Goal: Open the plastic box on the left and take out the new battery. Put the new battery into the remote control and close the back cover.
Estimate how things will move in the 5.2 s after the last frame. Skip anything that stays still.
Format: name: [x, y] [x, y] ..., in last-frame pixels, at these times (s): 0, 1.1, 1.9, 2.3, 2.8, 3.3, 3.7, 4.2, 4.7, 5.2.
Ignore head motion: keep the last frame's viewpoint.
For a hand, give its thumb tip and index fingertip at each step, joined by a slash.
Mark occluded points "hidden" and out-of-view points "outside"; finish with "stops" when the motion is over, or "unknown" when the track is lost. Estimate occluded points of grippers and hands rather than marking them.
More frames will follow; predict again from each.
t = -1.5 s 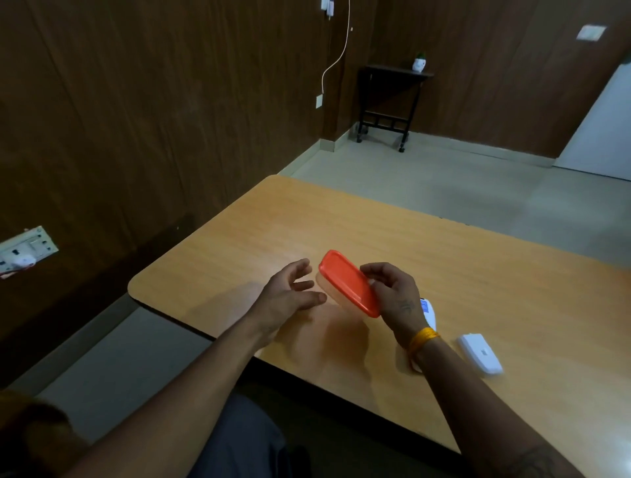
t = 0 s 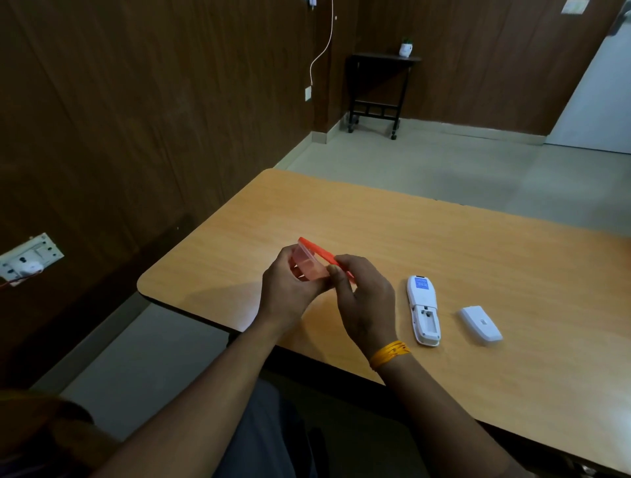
red plastic lid: [324, 256] [360, 268] [341, 280] [349, 279] stops
clear plastic box: [309, 264] [295, 267] [292, 278] [307, 269] stops
small red battery: [298, 271] [317, 273] [304, 270] hidden hidden hidden [338, 269] [393, 280] [434, 315] [432, 319]
small red battery: [296, 275] [315, 277] [304, 275] hidden hidden hidden hidden hidden hidden hidden
left hand: [336, 277]/[305, 245] [314, 277]/[282, 246] [288, 264]/[267, 251] [292, 261]/[298, 251] [295, 263]/[300, 247] [301, 266]/[309, 264] [303, 261]/[308, 264] [351, 253]/[352, 249] [418, 316]/[418, 290] [414, 314]/[419, 292]
right hand: [337, 267]/[336, 261] [385, 255]/[382, 264] [349, 258]/[353, 249] [308, 264]/[313, 264] [306, 264]/[311, 269] [332, 256]/[326, 255] [341, 275]/[333, 261] [393, 281]/[393, 278] [440, 317]/[437, 316] [431, 319]/[435, 329]

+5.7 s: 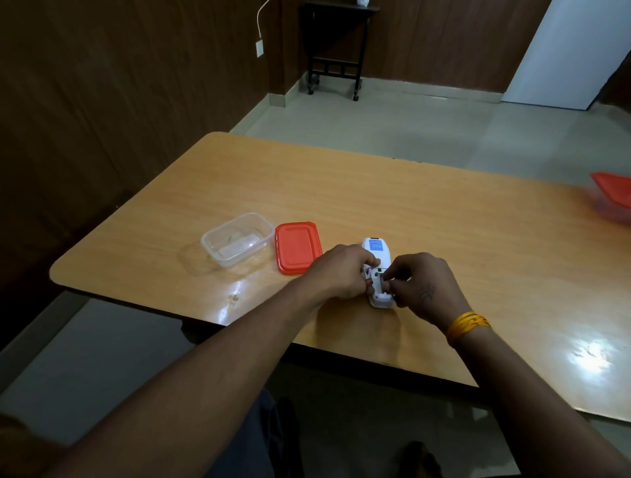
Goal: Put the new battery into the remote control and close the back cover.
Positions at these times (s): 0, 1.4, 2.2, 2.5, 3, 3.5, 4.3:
white remote control: [378, 272] [382, 270] [380, 267] [382, 270] [386, 269] [398, 254] [390, 248]
white battery cover: [437, 282] [437, 282] [437, 282] [432, 280] [423, 276] [435, 263] [391, 268]
left hand: [369, 285]/[376, 257] [387, 312]/[370, 265] [379, 291]/[366, 278] [393, 303]/[369, 272] [403, 278]/[369, 266] [398, 277]/[388, 263] [371, 226]/[404, 249]
right hand: [389, 285]/[384, 282] [391, 267]/[393, 262] [381, 280]/[377, 283] [403, 277]/[398, 264] [421, 288]/[437, 280] [435, 269]/[450, 266] [390, 276]/[399, 262]

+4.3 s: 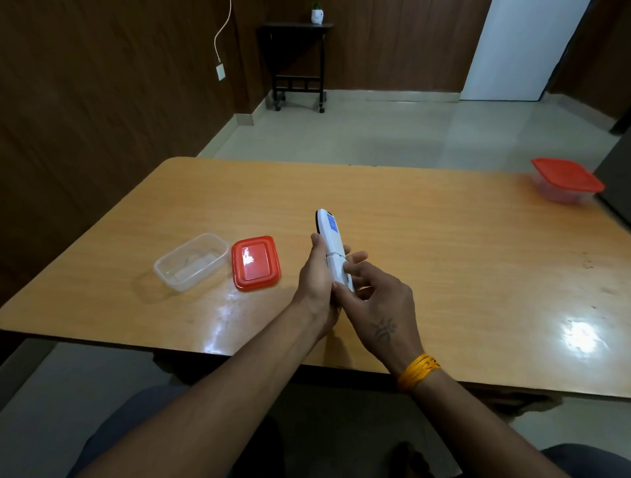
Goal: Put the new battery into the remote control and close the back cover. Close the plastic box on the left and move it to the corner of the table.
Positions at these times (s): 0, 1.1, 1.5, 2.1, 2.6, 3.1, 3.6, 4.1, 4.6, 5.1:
red plastic lid: [255, 263] [255, 263] [255, 263] [255, 263] [251, 251] [233, 227] [185, 250] [200, 255] [205, 260] [215, 253]
clear plastic box: [191, 261] [191, 261] [191, 261] [191, 261] [191, 261] [191, 261] [191, 261] [199, 277] [204, 282] [214, 277]
white remote control: [334, 252] [356, 266] [357, 273] stops
white battery cover: [340, 272] [358, 283] [359, 290] stops
left hand: [315, 234]/[351, 252] [345, 272]/[354, 268] [347, 276]/[348, 271] [286, 243]/[294, 248] [248, 254]/[259, 256] [189, 206]/[211, 224] [152, 248]/[154, 246] [166, 247]/[169, 249] [179, 251]/[177, 263] [186, 246]/[193, 256]
right hand: [335, 280]/[344, 266] [367, 270]/[368, 268] [364, 274]/[365, 276] [311, 272]/[312, 266] [259, 253]/[276, 242] [254, 234]/[253, 227] [210, 237]/[209, 233] [229, 241]/[226, 237] [226, 242]/[222, 238] [226, 219]/[232, 236]

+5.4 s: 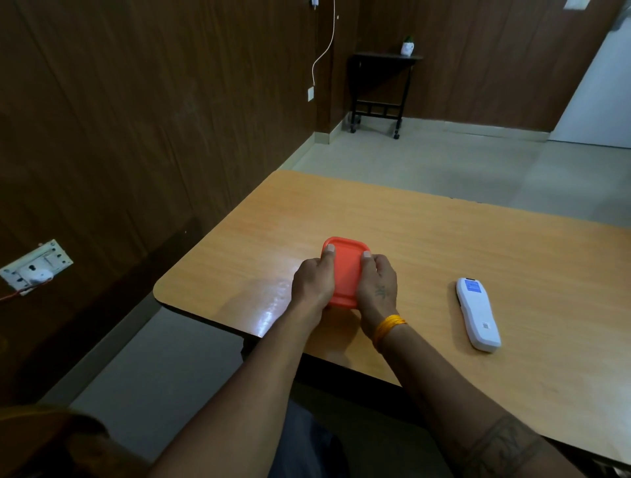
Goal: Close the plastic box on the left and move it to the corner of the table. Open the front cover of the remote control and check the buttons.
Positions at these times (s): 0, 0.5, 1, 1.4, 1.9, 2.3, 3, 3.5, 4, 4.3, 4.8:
red plastic lid: [346, 271] [345, 286] [327, 281] [257, 269] [191, 263] [189, 267] [183, 263] stops
clear plastic box: [344, 293] [345, 310] [325, 304] [256, 290] [192, 282] [190, 287] [184, 281] stops
white remote control: [478, 313] [478, 313] [478, 313] [478, 313] [478, 313] [478, 313] [478, 313] [478, 313] [475, 299] [469, 285] [442, 261]
left hand: [327, 242]/[336, 269] [331, 242]/[343, 274] [311, 260]/[307, 275] [227, 265]/[230, 271] [155, 270]/[163, 260] [151, 262]/[156, 259] [277, 240]/[284, 252] [448, 265]/[451, 282] [453, 283]/[452, 300] [455, 284]/[465, 293] [430, 257]/[432, 254]
right hand: [370, 248]/[359, 264] [362, 248]/[353, 284] [352, 244]/[348, 272] [269, 252]/[280, 263] [197, 263]/[204, 273] [205, 260]/[201, 282] [329, 241]/[320, 255] [492, 285]/[486, 289] [468, 304]/[490, 297] [484, 278]/[475, 288] [460, 267]/[455, 266]

